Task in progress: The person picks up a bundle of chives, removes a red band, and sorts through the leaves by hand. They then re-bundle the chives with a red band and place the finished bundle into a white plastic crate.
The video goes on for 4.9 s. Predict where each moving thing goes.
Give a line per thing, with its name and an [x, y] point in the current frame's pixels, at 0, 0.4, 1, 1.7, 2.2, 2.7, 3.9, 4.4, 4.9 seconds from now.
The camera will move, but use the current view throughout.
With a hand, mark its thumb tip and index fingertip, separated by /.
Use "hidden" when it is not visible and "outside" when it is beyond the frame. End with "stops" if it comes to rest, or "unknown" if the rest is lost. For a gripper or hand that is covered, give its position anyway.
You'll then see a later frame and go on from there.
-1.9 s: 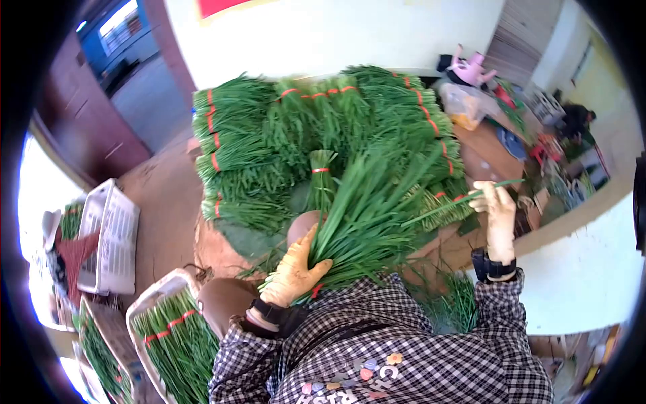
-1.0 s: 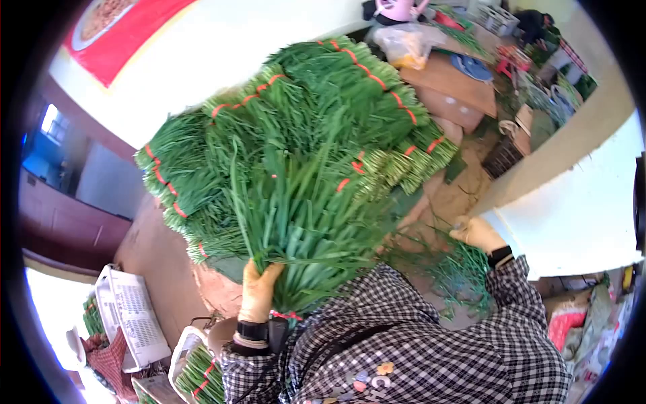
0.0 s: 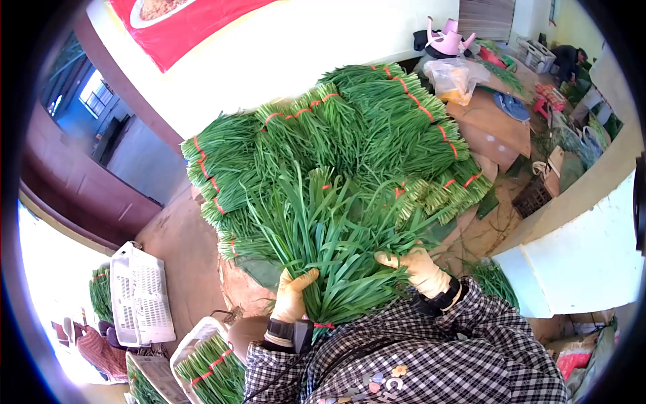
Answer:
chive bundle with red band: [338, 260] [347, 267] [245, 284] outside outside outside stops
chive bundle with red band: [324, 186] [324, 186] [324, 186] [324, 186] [324, 186] [324, 186] [335, 218] [281, 210] [268, 248]
left hand: [314, 269]/[315, 256] [324, 303]/[302, 258] [264, 328]/[244, 303] outside outside outside/[239, 403] [284, 286]/[278, 272] [254, 268]/[284, 266] [254, 283]/[271, 276]
right hand: [378, 257]/[385, 259] [397, 256]/[388, 248] [421, 196]/[404, 180] [290, 259]/[283, 252] [281, 281]/[279, 270] [289, 249]/[285, 243] [316, 198]/[320, 193] [283, 225]/[266, 197] [248, 303]/[236, 279]

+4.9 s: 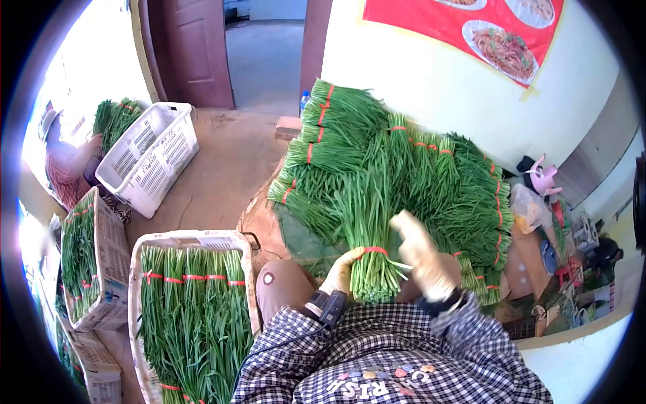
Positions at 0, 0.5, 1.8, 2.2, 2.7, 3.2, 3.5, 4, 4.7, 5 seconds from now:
chive bundle with red band: [368, 224] [393, 213] [368, 226] [369, 225] [362, 225] [376, 207] [369, 217] [374, 216] [355, 228] [322, 210]
left hand: [359, 244]/[375, 249] [388, 283]/[366, 229] [357, 241]/[358, 233] [358, 242]/[359, 234] [347, 240]/[348, 231] [358, 239]/[335, 219] [369, 244]/[362, 231] [361, 244]/[360, 233] [341, 236]/[339, 240] [336, 279]/[331, 252]
right hand: [391, 259]/[384, 232] [396, 235]/[391, 222] [395, 232]/[397, 224] [396, 237]/[399, 224] [419, 223]/[425, 198] [379, 255]/[387, 232] [377, 253]/[386, 229] [396, 226]/[395, 222] [378, 247]/[362, 252] [349, 254]/[335, 248]

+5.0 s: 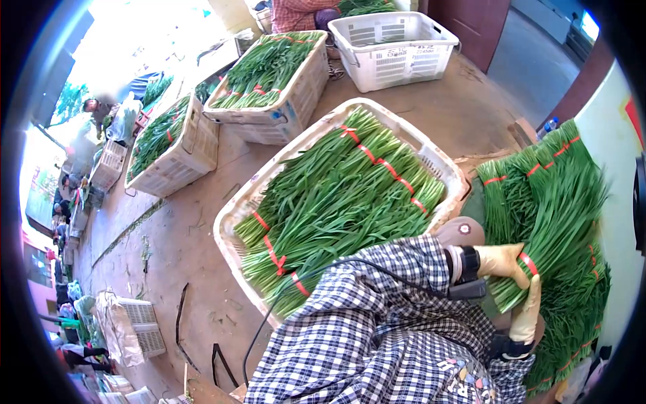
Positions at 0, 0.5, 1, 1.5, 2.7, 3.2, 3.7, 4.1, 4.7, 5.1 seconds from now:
chive bundle with red band: [550, 227] [339, 163] [306, 189] [298, 187] stops
chive bundle with red band: [499, 209] [499, 209] [499, 209] [499, 209] [500, 203] [499, 249] [566, 275] [563, 271] [554, 258] [552, 254]
left hand: [528, 284]/[532, 262] [282, 211]/[288, 169] [287, 226]/[273, 199] [286, 229]/[270, 214] [467, 191]/[482, 181] [466, 190]/[477, 184] [543, 277]/[531, 274] [531, 312]/[542, 295] [536, 273]/[540, 260] [525, 273]/[533, 261]
right hand: [540, 275]/[529, 261] [510, 250]/[506, 230] [494, 247]/[489, 235] [512, 259]/[505, 253] [493, 195]/[508, 184] [499, 241]/[500, 227] [559, 297]/[558, 279] [565, 321]/[588, 305] [560, 283]/[565, 275] [561, 280]/[564, 272]

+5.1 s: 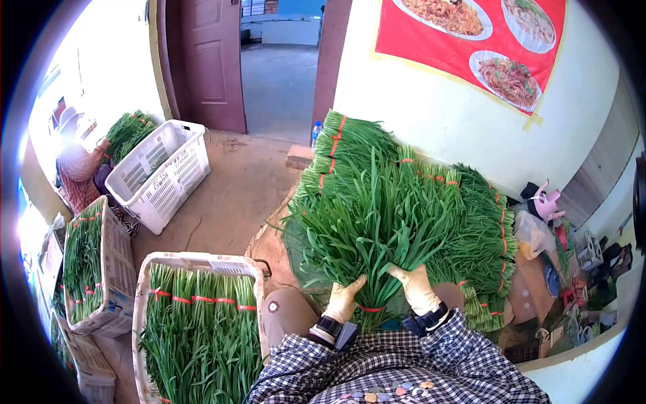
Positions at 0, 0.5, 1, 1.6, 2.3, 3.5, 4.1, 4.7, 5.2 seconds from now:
chive bundle with red band: [371, 245] [348, 246] [355, 250] [354, 246] [356, 248] [345, 249] [359, 248] [362, 255] [350, 251]
left hand: [362, 281]/[361, 266] [351, 265]/[355, 255] [359, 268]/[362, 259] [360, 276]/[360, 263] [357, 284]/[358, 269] [352, 277]/[354, 266] [360, 280]/[358, 266] [356, 284]/[359, 269] [343, 266]/[351, 259]
right hand: [389, 265]/[389, 253] [365, 303]/[382, 259] [380, 297]/[379, 260] [378, 261]/[377, 245] [448, 228]/[446, 217] [449, 227]/[443, 218] [385, 266]/[412, 220] [415, 238]/[414, 232] [382, 295]/[393, 256]

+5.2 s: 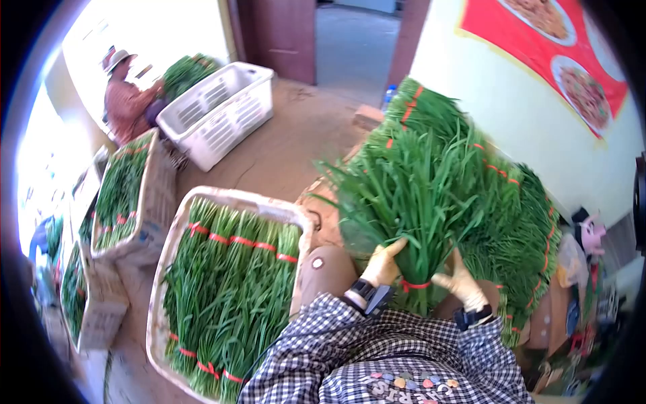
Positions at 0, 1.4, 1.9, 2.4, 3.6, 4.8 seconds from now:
chive bundle with red band: [412, 222] [405, 222] [367, 207] [139, 239] [175, 296] hidden
left hand: [403, 236]/[411, 230] [403, 239]/[414, 236] [376, 226]/[382, 223] [155, 281]/[146, 252] [176, 324]/[151, 301] [292, 265]/[296, 234]
right hand: [432, 277]/[450, 238] [419, 261]/[412, 241] [423, 304]/[426, 278] [396, 292]/[393, 274] [365, 291]/[363, 274] [492, 300]/[491, 295]

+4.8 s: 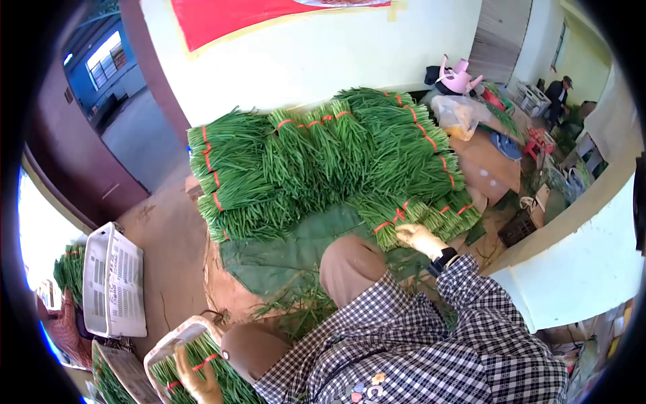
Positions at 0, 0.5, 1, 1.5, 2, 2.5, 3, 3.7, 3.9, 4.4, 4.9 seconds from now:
chive bundle with red band: [240, 174] [240, 174] [240, 174] [240, 174] [240, 174] [242, 184] [247, 199] [245, 222] [258, 230] [257, 241] [258, 234]
chive bundle with red band: [243, 196] [243, 196] [243, 196] [243, 196] [238, 193] [259, 207] [238, 230] [238, 230] [238, 230] hidden hidden
chive bundle with red band: [247, 227] [247, 227] [247, 227] [247, 227] [247, 227] [277, 237] [264, 253] stops
left hand: [203, 367]/[181, 349] [310, 296]/[302, 279] [271, 274]/[261, 256] [256, 272]/[247, 252] [261, 273]/[252, 253] [263, 277]/[253, 257] [270, 277]/[261, 257] [251, 257]/[266, 252] [241, 256]/[275, 244] [251, 277]/[260, 256] [259, 273]/[251, 257]
right hand: [393, 231]/[391, 225] [360, 195]/[359, 190] [253, 192]/[248, 170] [253, 185]/[246, 154] [258, 166]/[258, 163] [295, 204]/[290, 199] [243, 214]/[227, 209] [237, 215]/[218, 196] [242, 239]/[223, 207] [279, 278]/[265, 242] [242, 256]/[246, 213]

